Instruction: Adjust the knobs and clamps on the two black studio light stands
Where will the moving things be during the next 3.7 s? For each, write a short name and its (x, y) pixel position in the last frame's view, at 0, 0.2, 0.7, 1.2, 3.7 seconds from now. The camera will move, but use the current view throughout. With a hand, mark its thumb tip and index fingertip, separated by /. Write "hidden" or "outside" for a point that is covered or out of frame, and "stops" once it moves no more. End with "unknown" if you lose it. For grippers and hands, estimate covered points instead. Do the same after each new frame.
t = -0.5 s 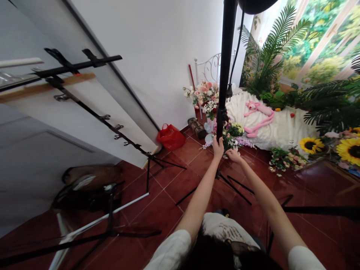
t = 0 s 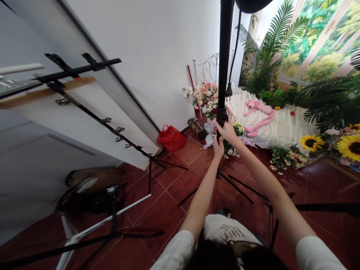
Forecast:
black light stand with dome reflector lamp: (222, 115) (222, 115) (222, 123) (221, 133) (221, 132)
left hand: (221, 136)/(221, 135) (221, 136)/(221, 135) (225, 142)/(221, 141) stops
right hand: (211, 124)/(221, 106) (214, 119)/(223, 103) (215, 129)/(221, 115) (215, 138)/(218, 126) unknown

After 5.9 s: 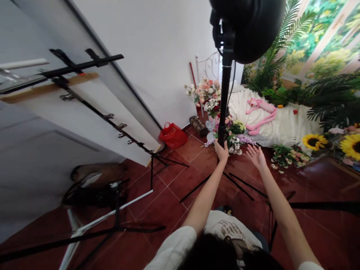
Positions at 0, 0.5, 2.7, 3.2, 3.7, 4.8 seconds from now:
black light stand with dome reflector lamp: (222, 129) (285, 155) stops
black light stand with red-striped strobe: (335, 205) (335, 205) outside outside outside outside
left hand: (225, 142)/(220, 140) (275, 168)/(274, 166) outside outside outside outside
right hand: (259, 147)/(254, 147) (320, 188)/(317, 184) outside outside outside outside

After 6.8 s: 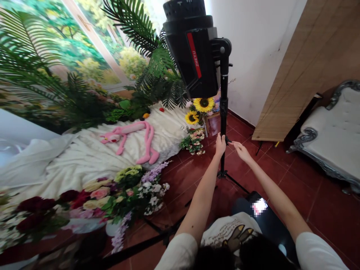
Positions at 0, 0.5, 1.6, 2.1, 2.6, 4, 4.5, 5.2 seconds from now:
black light stand with dome reflector lamp: (118, 257) (118, 257) (118, 257) (118, 257) (118, 257) outside outside outside
black light stand with red-striped strobe: (224, 105) (227, 105) (232, 117) outside stops
left hand: (223, 135)/(224, 133) (224, 135)/(223, 133) (224, 136)/(224, 133) (210, 189)/(212, 192) outside (76, 269)/outside (78, 268)/outside outside
right hand: (235, 144)/(230, 144) (229, 142)/(231, 140) (229, 137)/(232, 141) (217, 157)/(219, 157) (168, 190)/(171, 188) (77, 253)/(79, 255) (86, 251)/(79, 252) outside/(78, 267)

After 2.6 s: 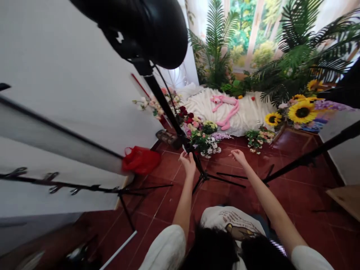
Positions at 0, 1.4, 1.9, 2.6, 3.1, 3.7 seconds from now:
black light stand with dome reflector lamp: (183, 138) (179, 135) (180, 136) (179, 137) (177, 133) (171, 122)
left hand: (189, 155)/(184, 155) (188, 146)/(184, 145) (188, 147)/(185, 145) (185, 147)/(184, 144) (183, 142)/(182, 141) (176, 133)/(180, 134)
right hand: (231, 152)/(233, 153) (190, 141)/(189, 142) (192, 143)/(190, 141) (186, 155)/(185, 147) (188, 155)/(185, 148) (185, 154)/(192, 140)

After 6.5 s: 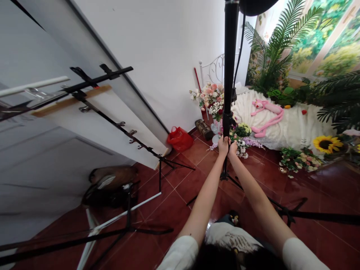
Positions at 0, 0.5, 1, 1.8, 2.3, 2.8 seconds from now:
black light stand with dome reflector lamp: (227, 119) (227, 119) (227, 119) (241, 155) stops
black light stand with red-striped strobe: (340, 218) (340, 218) (340, 218) (340, 218) outside outside
left hand: (225, 137)/(228, 142) (226, 137)/(229, 141) (225, 137)/(229, 138) (338, 184)/(335, 180) outside outside

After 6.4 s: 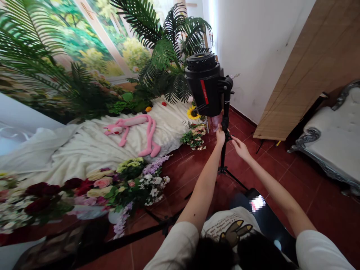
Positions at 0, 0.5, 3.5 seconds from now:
left hand: (219, 123)/(227, 130) (219, 123)/(227, 130) outside/(63, 269)
right hand: (233, 140)/(230, 136) (230, 146)/(227, 145) (150, 196)/(150, 201)

